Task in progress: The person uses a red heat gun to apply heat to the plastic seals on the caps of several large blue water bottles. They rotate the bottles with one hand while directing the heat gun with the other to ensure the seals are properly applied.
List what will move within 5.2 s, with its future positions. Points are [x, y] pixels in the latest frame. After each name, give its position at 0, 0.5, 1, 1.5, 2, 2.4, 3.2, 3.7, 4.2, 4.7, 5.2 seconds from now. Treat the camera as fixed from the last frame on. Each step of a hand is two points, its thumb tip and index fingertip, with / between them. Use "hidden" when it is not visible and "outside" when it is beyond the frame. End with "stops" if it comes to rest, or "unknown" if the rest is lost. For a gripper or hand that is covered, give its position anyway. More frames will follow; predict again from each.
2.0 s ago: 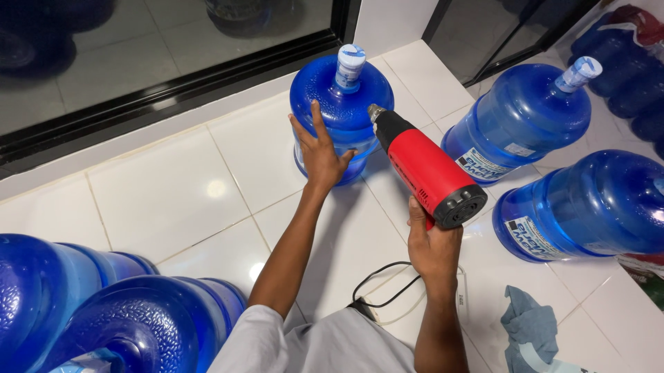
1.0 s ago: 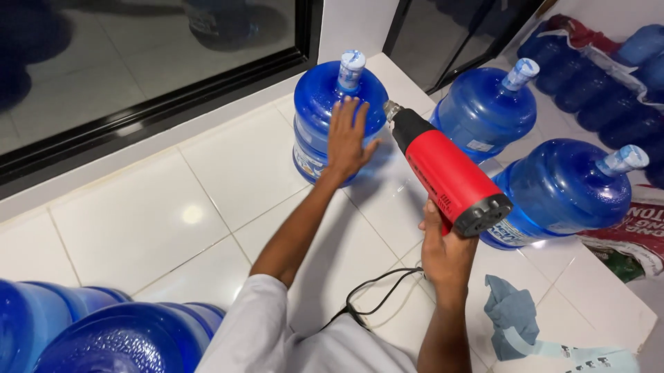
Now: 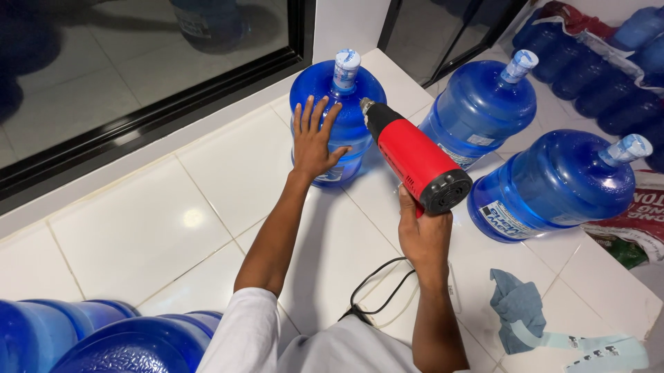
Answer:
red heat gun: [415, 159] [408, 155] [426, 149] [471, 152] [491, 155] [494, 146] [474, 141] [460, 144] [460, 143] [462, 143] [500, 163]
large blue water bottle: [335, 120] [336, 118] [341, 115] [362, 108] [374, 107] [377, 107] [373, 105] [373, 106] [373, 106] [373, 105] [379, 101]
left hand: [351, 147]/[341, 103] [352, 146]/[340, 107] [353, 146]/[339, 107] [397, 121]/[392, 92] [388, 130]/[374, 86] [389, 131]/[370, 86] [386, 134]/[370, 86] [384, 134]/[371, 87] [385, 134]/[370, 87] [381, 136]/[371, 87] [377, 130]/[369, 83]
right hand: [404, 177]/[406, 195] [396, 182]/[405, 178] [416, 171]/[415, 190] [459, 182]/[456, 181] [477, 186]/[476, 182] [479, 175]/[477, 171] [459, 166]/[451, 183] [451, 163]/[446, 182] [450, 161]/[447, 177] [451, 162]/[453, 170] [483, 187]/[482, 188]

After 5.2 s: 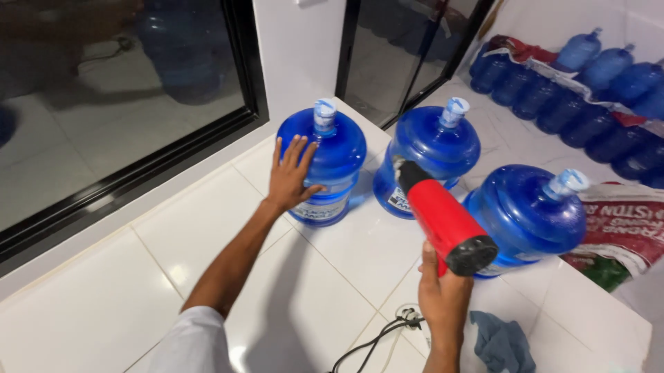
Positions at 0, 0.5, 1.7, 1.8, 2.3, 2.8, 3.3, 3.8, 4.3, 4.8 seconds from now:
red heat gun: [443, 218] [452, 213] [481, 296] [455, 349] outside outside outside outside outside outside
large blue water bottle: [321, 164] [336, 149] [340, 202] stops
left hand: [329, 187]/[315, 142] [358, 169]/[362, 132] [353, 321]/[337, 327] [336, 369]/outside outside outside outside outside outside outside
right hand: [429, 245]/[432, 243] [433, 243]/[439, 236] [463, 307]/[443, 283] [460, 369]/[440, 307] outside outside outside outside outside outside

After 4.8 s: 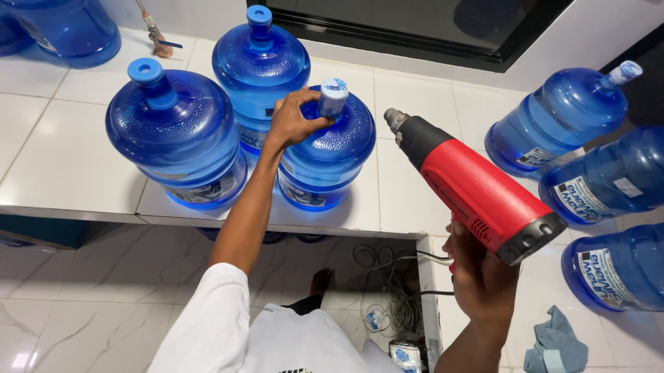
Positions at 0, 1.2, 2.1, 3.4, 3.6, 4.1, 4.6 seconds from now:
red heat gun: [475, 189] [449, 174] [425, 196] [468, 206] [469, 207] [460, 209] [453, 200]
large blue water bottle: [326, 148] [320, 149] [323, 148] [364, 140] stops
left hand: [333, 122]/[325, 97] [332, 121]/[321, 98] [334, 122]/[323, 95] [410, 178]/[424, 178] [373, 164]/[383, 150] [371, 166]/[372, 141] [372, 167]/[373, 140]
right hand: [462, 222]/[457, 223] [437, 220]/[439, 211] [411, 236]/[420, 231] [439, 234]/[439, 245] [438, 235]/[447, 239] [431, 240]/[436, 244] [430, 229]/[434, 234]

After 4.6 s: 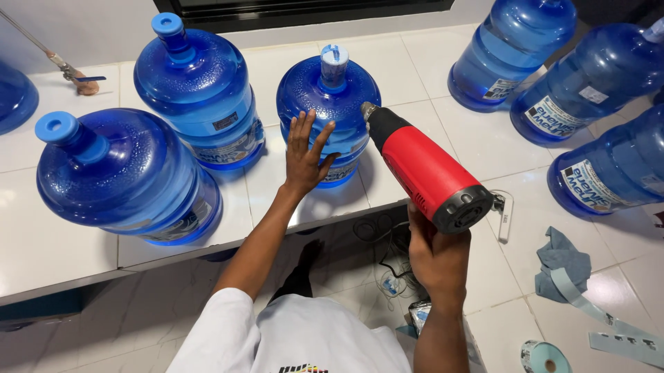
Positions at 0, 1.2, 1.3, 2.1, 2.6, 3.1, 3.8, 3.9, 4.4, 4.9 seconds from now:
red heat gun: [427, 168] [502, 183] [507, 179] [488, 156] [462, 145] [458, 147] [484, 143] [481, 143] [499, 136] [500, 127]
large blue water bottle: [328, 120] [343, 114] [351, 107] [371, 101] [368, 102] [366, 101] [370, 98] [375, 97] [390, 89] [396, 85]
left hand: [342, 150]/[334, 123] [374, 141]/[368, 104] [399, 124]/[397, 102] [389, 132]/[379, 99] [388, 133]/[378, 101] [388, 135]/[377, 101] [384, 137]/[381, 102] [395, 134]/[392, 100] [434, 109]/[455, 81] [417, 115]/[407, 77]
right hand: [413, 204]/[418, 206] [479, 212]/[471, 228] [485, 209]/[476, 221] [466, 190]/[466, 199] [443, 180]/[452, 176] [442, 179]/[446, 183] [462, 177]/[462, 186] [461, 177]/[459, 186] [474, 167]/[470, 177] [475, 159]/[466, 176]

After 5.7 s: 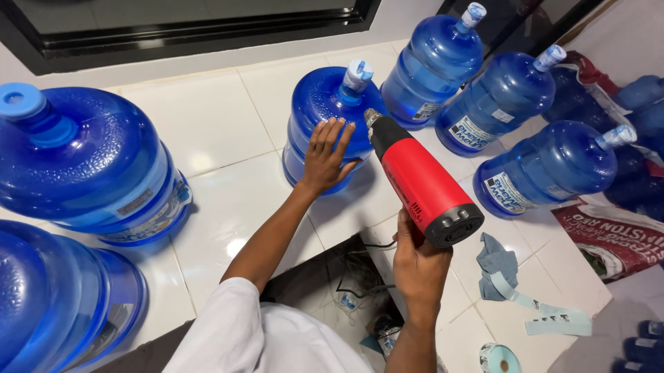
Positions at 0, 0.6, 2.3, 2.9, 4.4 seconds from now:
red heat gun: [422, 180] [401, 169] [463, 185] [444, 170] [430, 159]
large blue water bottle: [333, 128] [328, 125] [363, 123] stops
left hand: [363, 157]/[352, 126] [361, 158]/[353, 126] [417, 157]/[423, 130] [383, 153]/[390, 123] [379, 154]/[382, 134]
right hand: [404, 215]/[401, 232] [386, 200]/[383, 211] [444, 212]/[439, 219] [430, 190]/[429, 200] [413, 179]/[423, 179]

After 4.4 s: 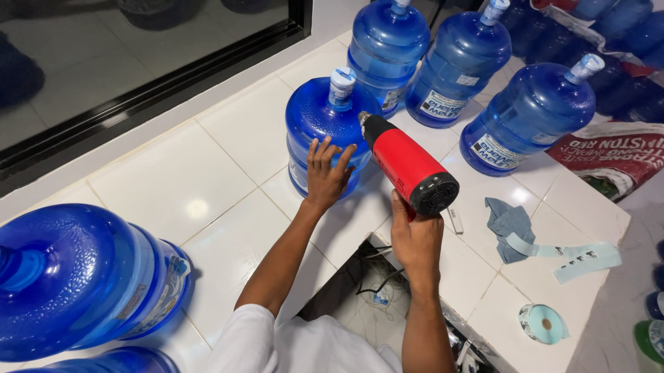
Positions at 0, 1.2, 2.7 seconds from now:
red heat gun: [406, 165] [401, 163] [429, 167]
large blue water bottle: [331, 137] [331, 135] [361, 118]
left hand: [358, 165]/[354, 145] [357, 164]/[354, 145] [357, 161]/[329, 124]
right hand: [395, 191]/[405, 185] [389, 189]/[401, 184] [412, 195]/[415, 201]

